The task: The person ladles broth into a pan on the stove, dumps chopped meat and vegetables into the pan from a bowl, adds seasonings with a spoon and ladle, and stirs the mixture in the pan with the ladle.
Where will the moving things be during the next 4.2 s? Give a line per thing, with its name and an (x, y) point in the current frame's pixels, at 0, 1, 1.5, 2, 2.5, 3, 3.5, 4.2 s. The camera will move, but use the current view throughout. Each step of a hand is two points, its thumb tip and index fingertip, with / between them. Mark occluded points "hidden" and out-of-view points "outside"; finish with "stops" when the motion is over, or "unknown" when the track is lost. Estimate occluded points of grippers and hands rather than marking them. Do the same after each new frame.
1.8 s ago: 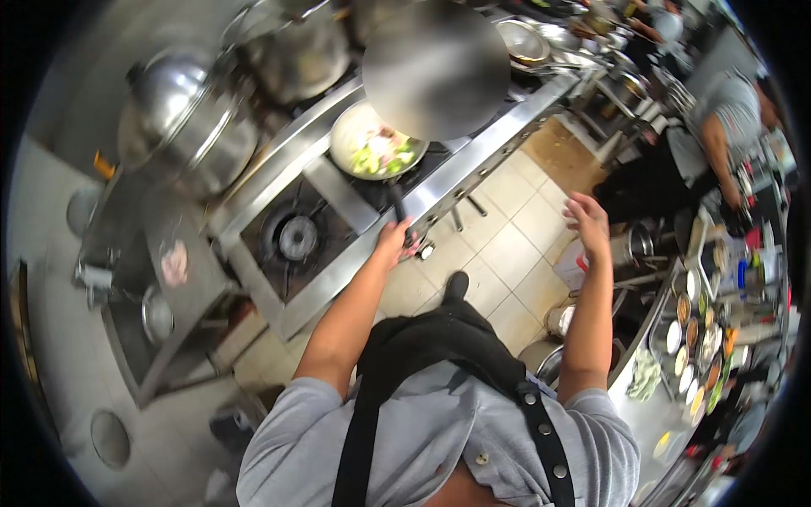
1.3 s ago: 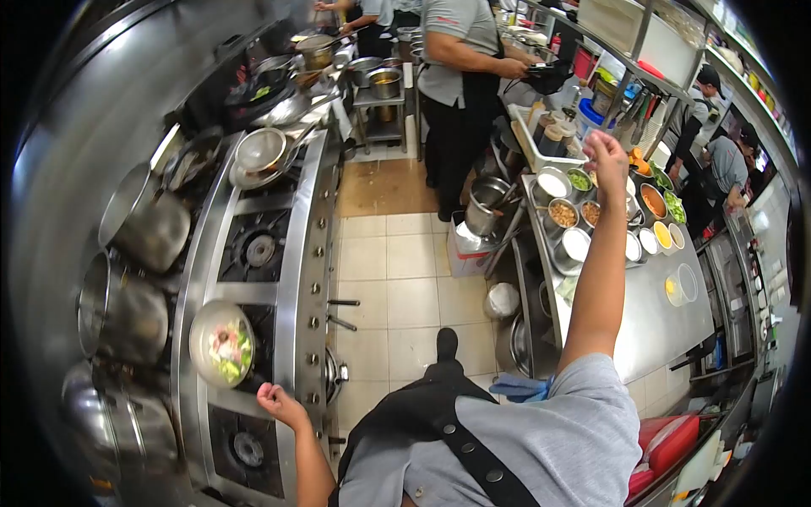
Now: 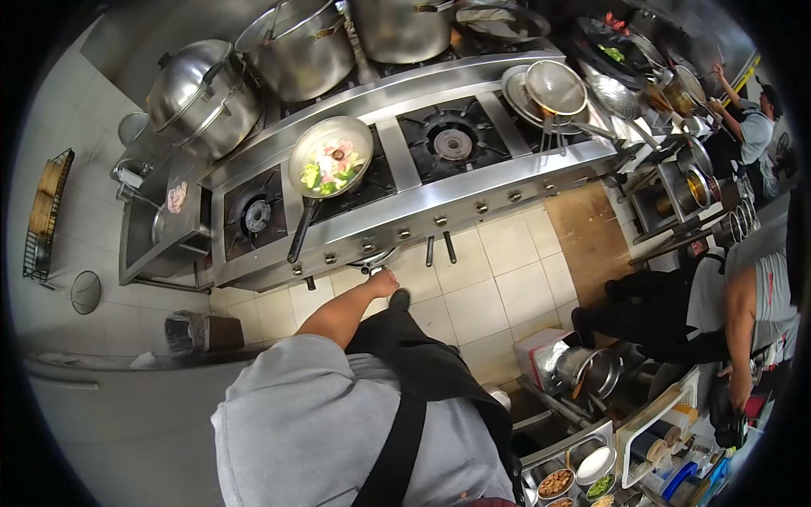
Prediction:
frying pan with black handle: (331, 157) (331, 157) (331, 157) (331, 157) (332, 159) (332, 158) (331, 162) (281, 167)
red utility lighter: hidden (366, 206) (366, 207) (457, 257) hidden hidden hidden hidden
left hand: (397, 284)/(393, 284) (364, 241)/(369, 239) (343, 241)/(347, 239) (313, 235)/(308, 246) (302, 230)/(315, 248) (311, 221)/(317, 239) (314, 239)/(320, 248) (255, 293)/(259, 298)

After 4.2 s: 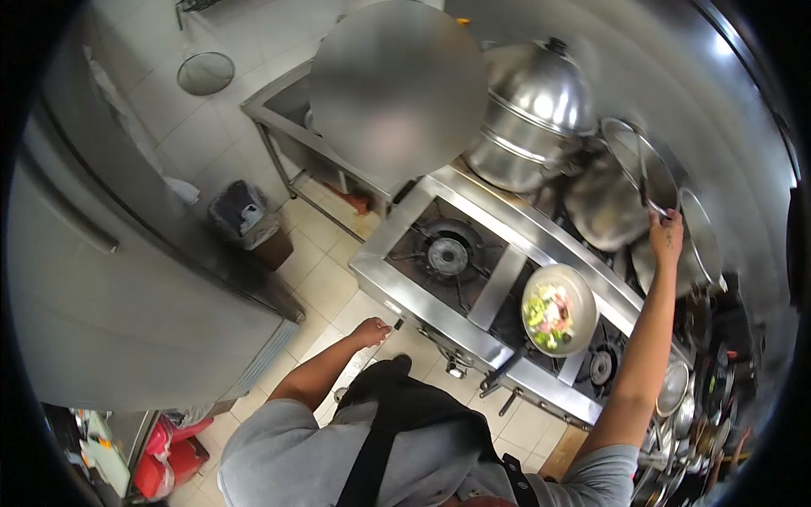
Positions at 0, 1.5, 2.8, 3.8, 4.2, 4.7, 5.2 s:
frying pan with black handle: (559, 311) (567, 335) (561, 316) (559, 325) stops
long steel ladle: (644, 177) (571, 390) (558, 378) (582, 456) outside outside outside
left hand: (391, 329)/(385, 330) (517, 378)/(505, 380) (502, 371)/(495, 372) (536, 465)/(541, 464) outside outside outside
right hand: (654, 215)/(671, 214) (554, 448)/(564, 434) (526, 434)/(537, 424) (501, 487)/(521, 483) outside unknown

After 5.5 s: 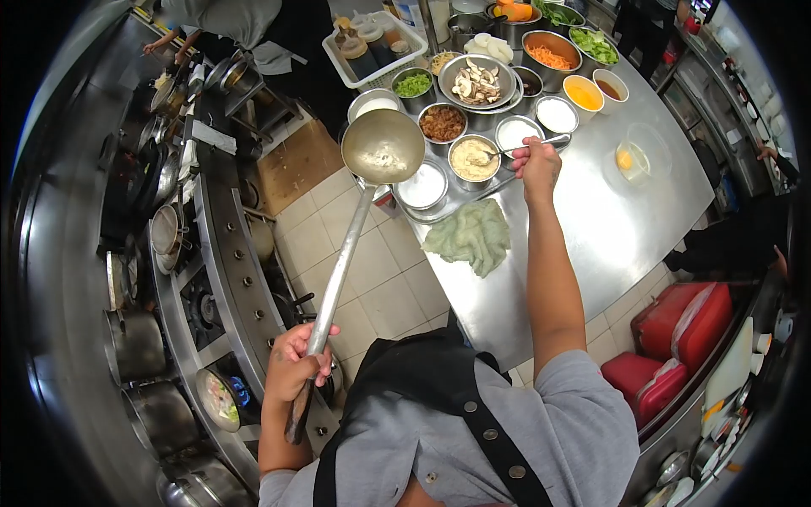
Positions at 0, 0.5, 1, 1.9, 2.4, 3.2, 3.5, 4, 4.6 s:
long steel ladle: (340, 269) (386, 266) (401, 257) (406, 261) (316, 301) (312, 327) (315, 330) (252, 368) (199, 422)
small metal spoon: (514, 150) (496, 122) (561, 132) (549, 125) (467, 139) (420, 168) (426, 140) (499, 130) hidden
left hand: (322, 361)/(334, 332) (355, 352)/(376, 322) (365, 357)/(385, 324) (371, 350)/(392, 321) (308, 385)/(319, 357) (312, 401)/(321, 377) (312, 408)/(322, 382) (270, 436)/(271, 413) (224, 428)/(218, 415)
right hand: (534, 138)/(524, 143) (514, 120)/(507, 118) (571, 126)/(560, 130) (567, 116)/(555, 118) (476, 129)/(467, 137) (438, 149)/(430, 157) (432, 134)/(425, 136) (476, 142)/(503, 136) (235, 444)/(239, 442)

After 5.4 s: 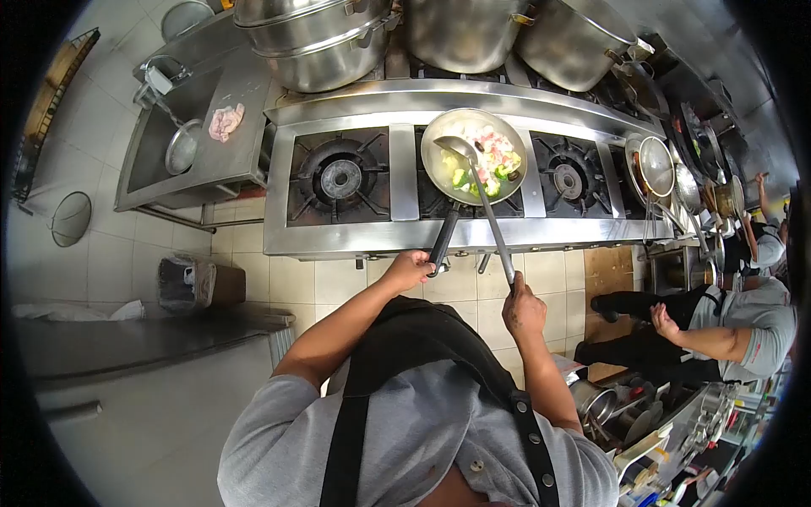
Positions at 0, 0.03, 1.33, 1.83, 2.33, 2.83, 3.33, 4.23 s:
long steel ladle: (489, 213) (490, 213) (511, 203) (513, 210) (531, 197) (518, 209) (496, 197) (484, 217)
left hand: (436, 266)/(434, 264) (435, 266)/(434, 264) (306, 341)/(308, 344) (407, 280)/(407, 282) (440, 274)/(436, 279) (418, 279)/(418, 279) (278, 312)/(282, 311) (225, 294)/(230, 297)
right hand: (515, 294)/(520, 277) (516, 293)/(521, 277) (512, 276)/(519, 266) (525, 264)/(522, 263) (545, 269)/(549, 255) (539, 267)/(532, 261) (513, 274)/(518, 252) (334, 158)/(340, 145)

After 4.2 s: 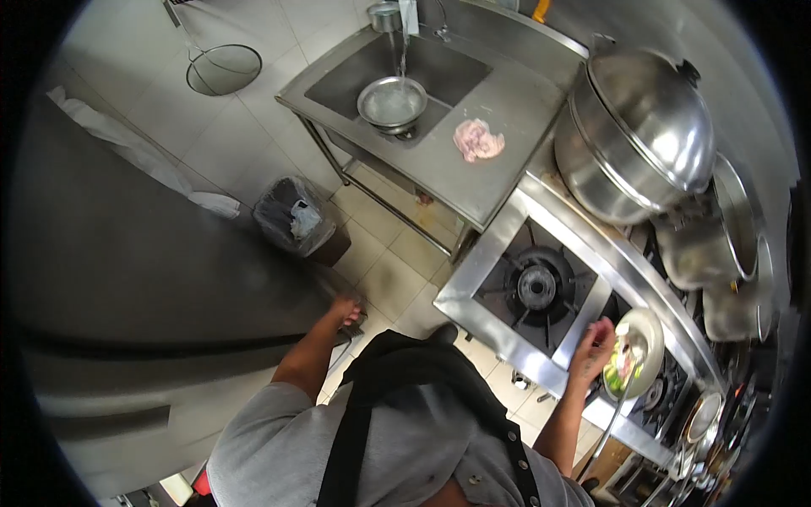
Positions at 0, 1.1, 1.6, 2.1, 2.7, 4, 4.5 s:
large steel mixing bowl: (392, 103) (392, 95) (392, 101) (393, 107) (398, 106) (569, 212) (586, 362)
left hand: (359, 298)/(359, 300) (368, 98)/(362, 101) (367, 96)/(364, 102) (366, 96)/(363, 103) (371, 93)/(369, 93) (485, 137)/(486, 135) (557, 267)/(561, 265)
right hand: (593, 328)/(604, 322) (435, 52)/(442, 41) (428, 53)/(436, 45) (417, 114)/(424, 115) (422, 120)/(428, 119) (608, 278)/(614, 279) (590, 436)/(599, 429)

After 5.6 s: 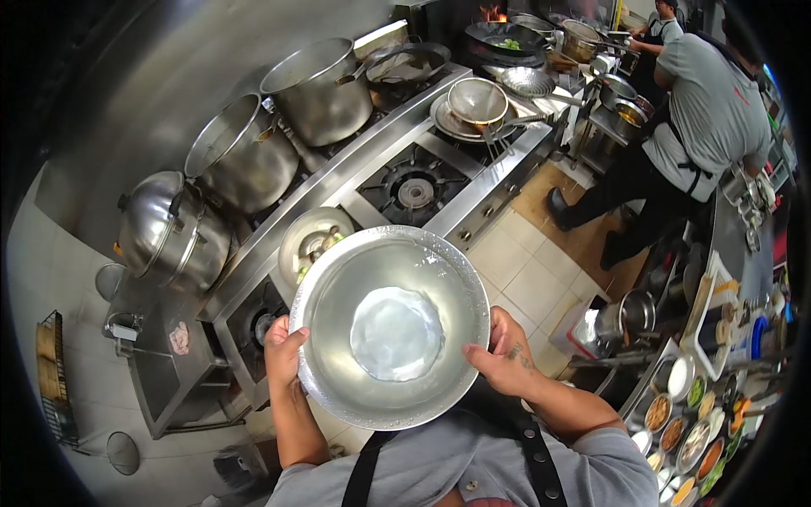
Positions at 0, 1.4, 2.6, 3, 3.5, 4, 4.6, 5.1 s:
large steel mixing bowl: (389, 327) (336, 46) (281, 42) (282, 39) (277, 19) (263, 36) (161, 380) (241, 489)
left hand: (304, 329)/(303, 325) (274, 73)/(269, 74) (247, 16)/(247, 18) (268, 9)/(267, 13) (310, 3)/(307, 3) (248, 41)/(247, 47) (225, 445)/(220, 438) outside
right hand: (465, 347)/(471, 328) (371, 15)/(376, 16) (313, 31)/(310, 30) (307, 40)/(306, 41) (287, 54)/(283, 50) (288, 30)/(288, 30) (158, 339)/(148, 326) (279, 400)/(268, 390)

